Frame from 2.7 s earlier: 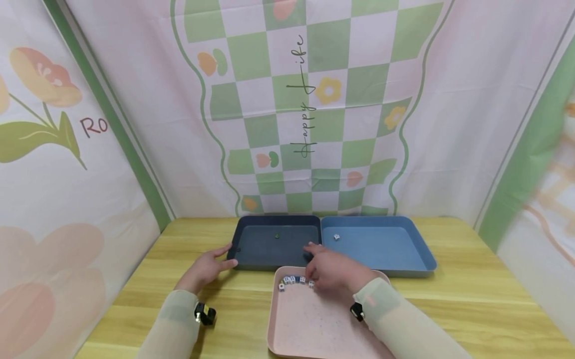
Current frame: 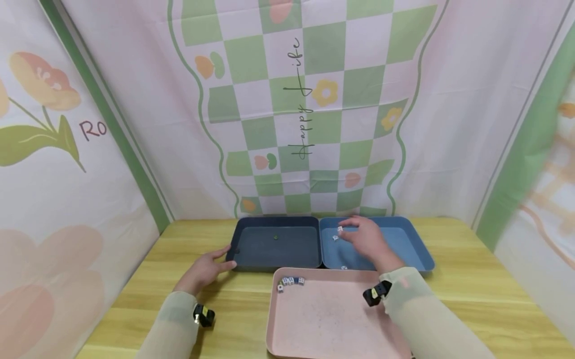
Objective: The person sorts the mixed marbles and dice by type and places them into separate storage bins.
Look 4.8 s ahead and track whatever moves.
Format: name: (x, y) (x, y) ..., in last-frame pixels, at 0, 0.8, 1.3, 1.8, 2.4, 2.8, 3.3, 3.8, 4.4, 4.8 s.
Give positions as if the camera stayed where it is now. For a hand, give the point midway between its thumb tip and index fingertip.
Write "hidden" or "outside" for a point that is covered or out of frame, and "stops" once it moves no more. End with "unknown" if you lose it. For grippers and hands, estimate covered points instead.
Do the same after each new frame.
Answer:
white die: (341, 229) (332, 244) stops
right hand: (352, 229) (352, 221) (335, 229) (316, 250) (311, 278) (316, 281) (318, 283) (319, 288) stops

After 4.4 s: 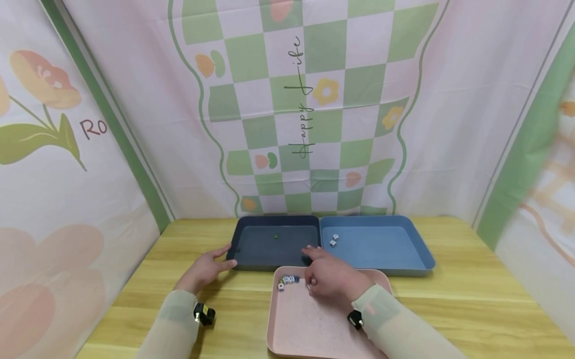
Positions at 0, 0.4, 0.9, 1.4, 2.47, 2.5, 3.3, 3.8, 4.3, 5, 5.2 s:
white die: (308, 285) (309, 285) (306, 282) (316, 243) (336, 236) (327, 248) stops
right hand: (323, 289) (323, 289) (320, 285) (328, 246) (348, 224) (348, 224) (349, 226) (343, 228) (317, 255) (311, 281) (311, 282)

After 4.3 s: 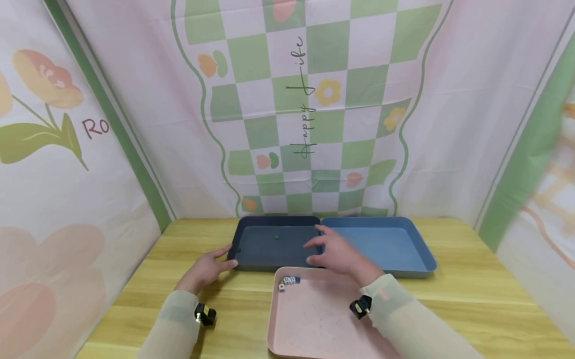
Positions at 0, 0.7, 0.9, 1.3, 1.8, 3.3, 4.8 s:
dark blue marble: (297, 280) (297, 280) (297, 280) (300, 281) (298, 280) (300, 262) hidden
right hand: (318, 256) (312, 281) (312, 282) (314, 283) (311, 282) (313, 263) (314, 235)

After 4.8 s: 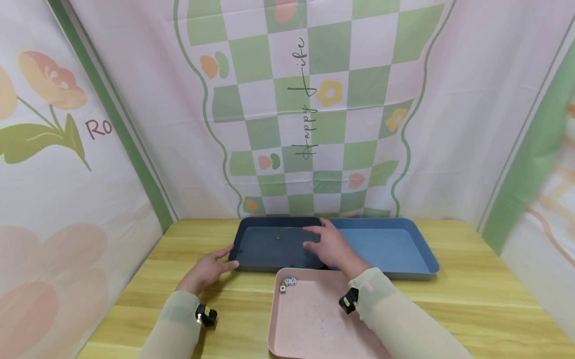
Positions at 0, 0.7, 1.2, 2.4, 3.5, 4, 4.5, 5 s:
white die: (293, 281) (293, 281) (293, 281) (301, 286) (312, 254) (334, 231) (347, 228) (338, 252)
right hand: (316, 236) (305, 273) (307, 279) (315, 289) (324, 254) (347, 231) (359, 227) (365, 220)

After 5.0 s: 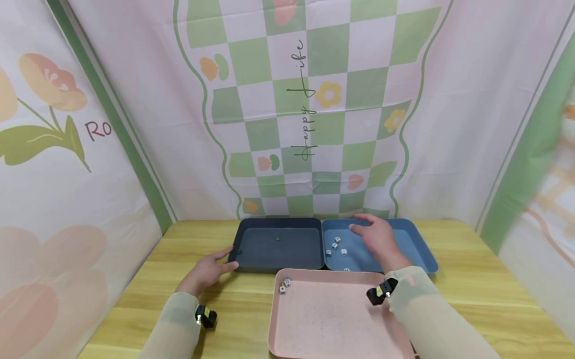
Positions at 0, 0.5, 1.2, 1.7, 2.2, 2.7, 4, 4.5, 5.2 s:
white die: (282, 290) (282, 290) (282, 290) (282, 290) (282, 290) (283, 291) (286, 292) (287, 293) (296, 263)
right hand: (364, 220) (343, 225) (302, 277) (296, 287) (294, 289) (294, 294) (297, 292) (298, 293) (309, 265)

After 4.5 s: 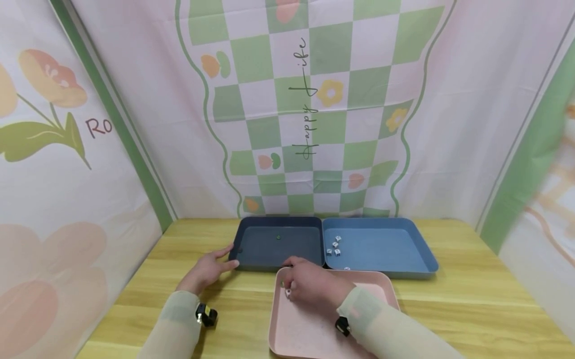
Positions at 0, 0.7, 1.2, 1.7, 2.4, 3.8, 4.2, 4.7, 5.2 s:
white die: (287, 292) (297, 262) (329, 232) (347, 227) (352, 239) stops
right hand: (299, 292) (310, 264) (340, 234) (358, 228) unknown

